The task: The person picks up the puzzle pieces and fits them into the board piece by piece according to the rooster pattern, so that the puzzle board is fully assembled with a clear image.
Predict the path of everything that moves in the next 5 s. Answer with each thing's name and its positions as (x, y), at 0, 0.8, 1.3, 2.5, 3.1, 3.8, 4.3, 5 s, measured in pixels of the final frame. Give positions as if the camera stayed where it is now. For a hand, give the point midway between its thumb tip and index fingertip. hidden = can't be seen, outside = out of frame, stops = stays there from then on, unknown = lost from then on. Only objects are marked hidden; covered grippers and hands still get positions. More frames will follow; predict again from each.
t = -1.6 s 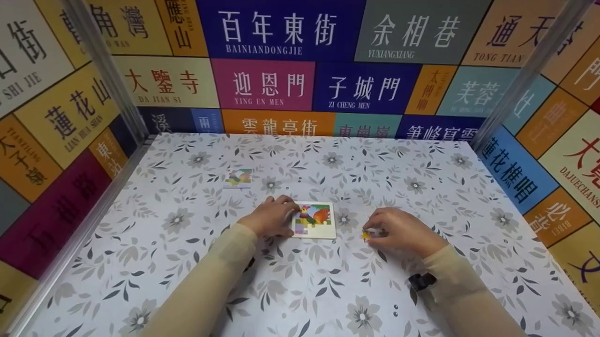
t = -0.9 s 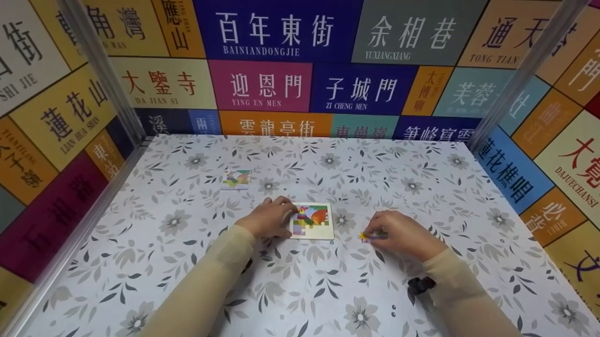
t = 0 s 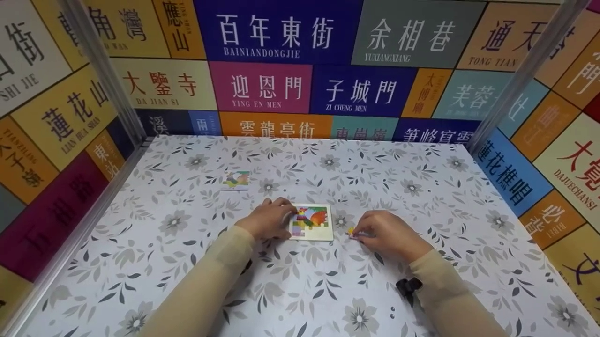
yellow and purple puzzle piece: (352, 233) (332, 229) (321, 229) (307, 229) stops
right hand: (360, 232) (341, 228) (330, 227) (318, 230) (315, 230) (333, 231) (347, 229) (365, 230)

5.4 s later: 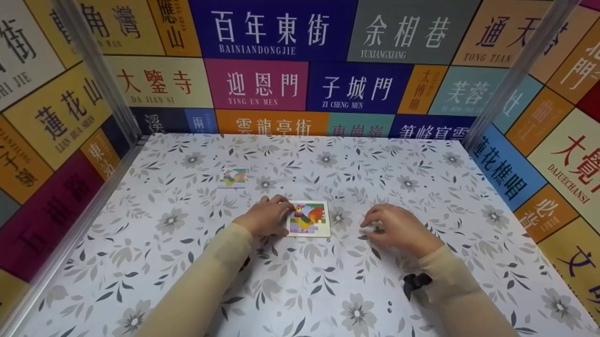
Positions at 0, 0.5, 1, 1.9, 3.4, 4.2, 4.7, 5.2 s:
green and purple puzzle piece: (379, 229) (380, 231) (379, 235) (367, 232) (326, 229) (316, 228) stops
right hand: (370, 228) (381, 230) (383, 231) (374, 228) (335, 229) (326, 227) stops

